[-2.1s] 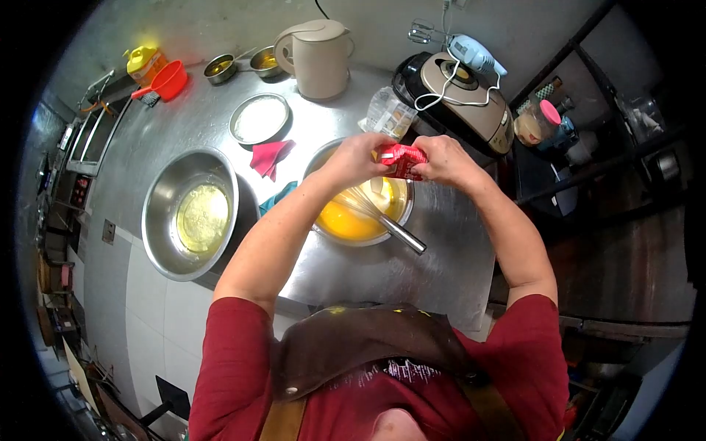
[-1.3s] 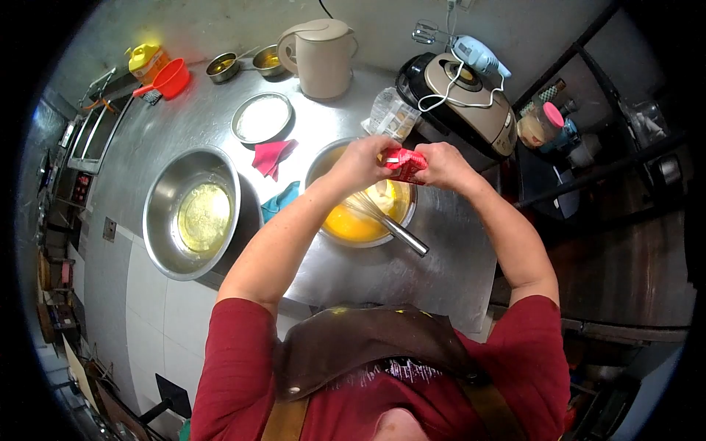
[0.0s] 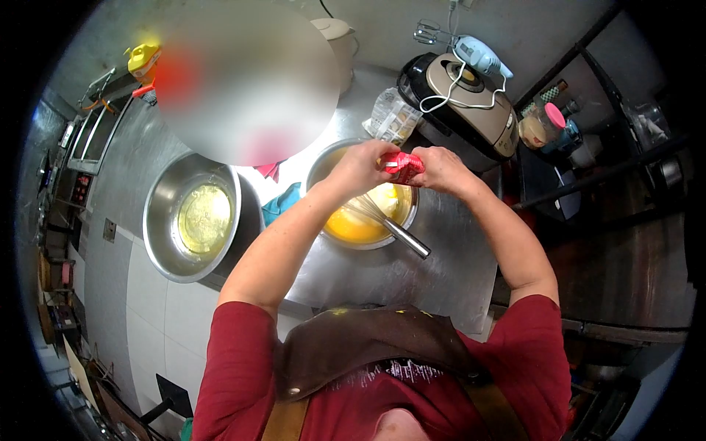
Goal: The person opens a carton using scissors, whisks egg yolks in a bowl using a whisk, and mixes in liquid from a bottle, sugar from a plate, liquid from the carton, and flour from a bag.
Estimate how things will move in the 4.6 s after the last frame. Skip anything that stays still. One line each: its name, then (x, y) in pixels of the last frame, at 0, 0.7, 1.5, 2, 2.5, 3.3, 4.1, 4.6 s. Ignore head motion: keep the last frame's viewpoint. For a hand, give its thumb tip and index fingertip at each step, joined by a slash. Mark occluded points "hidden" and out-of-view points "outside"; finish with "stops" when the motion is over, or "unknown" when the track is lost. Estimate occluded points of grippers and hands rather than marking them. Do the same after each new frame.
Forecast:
small red carton: (402, 168) (405, 170) (413, 173) (408, 173) (419, 171) (412, 178) (458, 196) (553, 153)
left hand: (389, 176)/(396, 151) (399, 177)/(401, 155) (365, 182)/(358, 148) (343, 189)/(337, 162) (342, 190)/(335, 164) (343, 196)/(337, 169) (337, 201)/(332, 175) (305, 237)/(295, 216)
right hand: (411, 177)/(418, 166) (417, 178)/(419, 169) (419, 186)/(417, 168) (420, 179)/(426, 171) (424, 184)/(422, 170) (426, 187)/(428, 177) (460, 198)/(460, 191) (548, 157)/(552, 162)

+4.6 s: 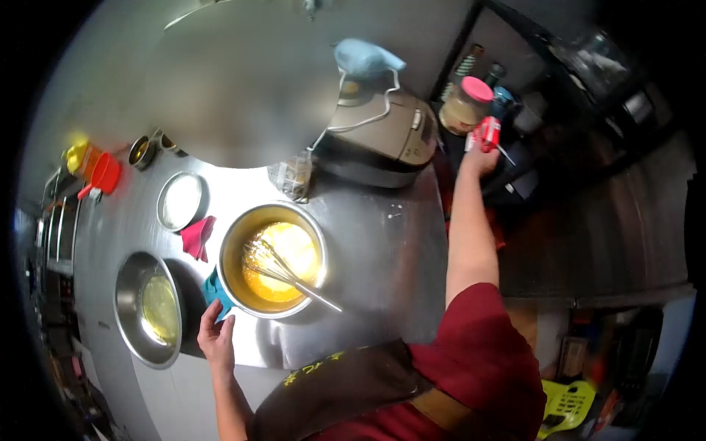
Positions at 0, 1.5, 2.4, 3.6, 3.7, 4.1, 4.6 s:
metal whisk: (296, 282) (296, 282) (296, 282) (285, 284) (292, 263) (283, 279) (278, 280)
steel mixing bowl with yolks: (272, 259) (272, 259) (272, 272) (267, 270) stops
blue cloth: (215, 292) (366, 316) (323, 215) stops
left hand: (230, 318)/(216, 301) (350, 329)/(351, 307) (253, 314)/(248, 305) (232, 307)/(232, 294) stops
right hand: (480, 141)/(487, 145) (364, 307)/(360, 297) (324, 285)/(320, 256) (271, 284)/(276, 284) (280, 262)/(285, 264) (269, 285)/(274, 283) (265, 285)/(269, 285)

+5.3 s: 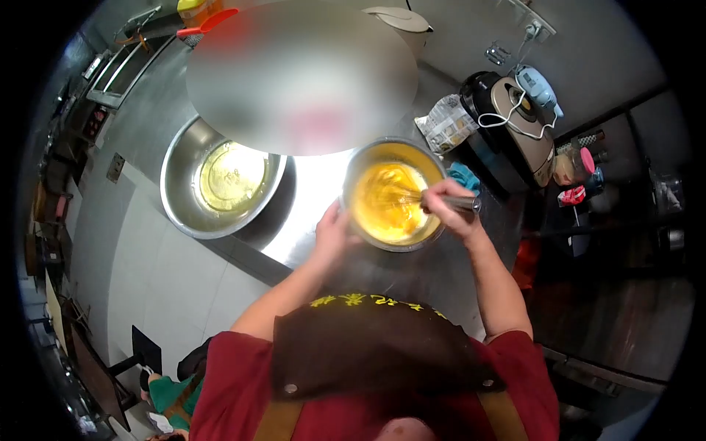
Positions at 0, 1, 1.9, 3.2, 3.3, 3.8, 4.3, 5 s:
metal whisk: (428, 200) (426, 180) (450, 200) (416, 193) stops
steel mixing bowl with yolks: (395, 194) (396, 194) (396, 194) (385, 176) stops
printed plastic flour bag: (447, 123) (447, 123) (447, 123) (447, 123) (447, 123) (444, 125) (443, 125) (353, 160)
left hand: (348, 210)/(346, 197) (350, 209)/(346, 196) (349, 211)/(347, 198) (339, 189)/(336, 179) (333, 184)/(320, 180) (323, 179)/(317, 166) (392, 180)/(367, 142) (329, 178)/(318, 155)
right hand: (430, 196)/(433, 198) (427, 179)/(428, 179) (454, 196)/(454, 196) (464, 184)/(466, 176) (459, 163)/(464, 163) (456, 135)/(456, 135) (472, 142)/(467, 139) (442, 220)/(454, 190)

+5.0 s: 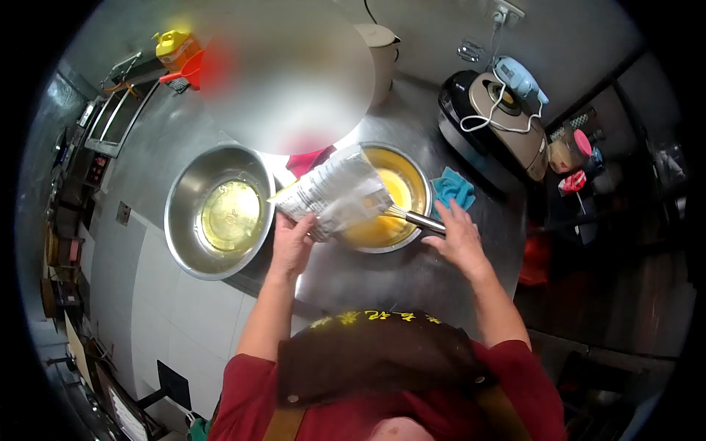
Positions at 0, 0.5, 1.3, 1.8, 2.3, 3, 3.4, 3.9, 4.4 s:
metal whisk: (405, 215) (423, 201) (428, 219) (438, 211) (436, 209) (427, 210) (434, 199) (436, 198) (412, 205)
printed plastic flour bag: (333, 193) (332, 199) (357, 177) (378, 163) (394, 160) (389, 169) (381, 173) (365, 159) (354, 166)
left hand: (312, 214)/(300, 192) (313, 208)/(302, 184) (345, 173)/(333, 147) (368, 165)/(356, 133) (392, 168)/(382, 129) (384, 184)/(374, 141) (379, 184)/(372, 140) (352, 165)/(338, 125) (335, 171)/(316, 134)
right hand: (433, 236)/(442, 204) (435, 207)/(436, 201) (436, 226)/(435, 218) (445, 216)/(444, 209) (445, 214)/(446, 208) (436, 214)/(436, 208) (444, 205)/(443, 200) (447, 199)/(448, 195) (427, 212)/(426, 207)

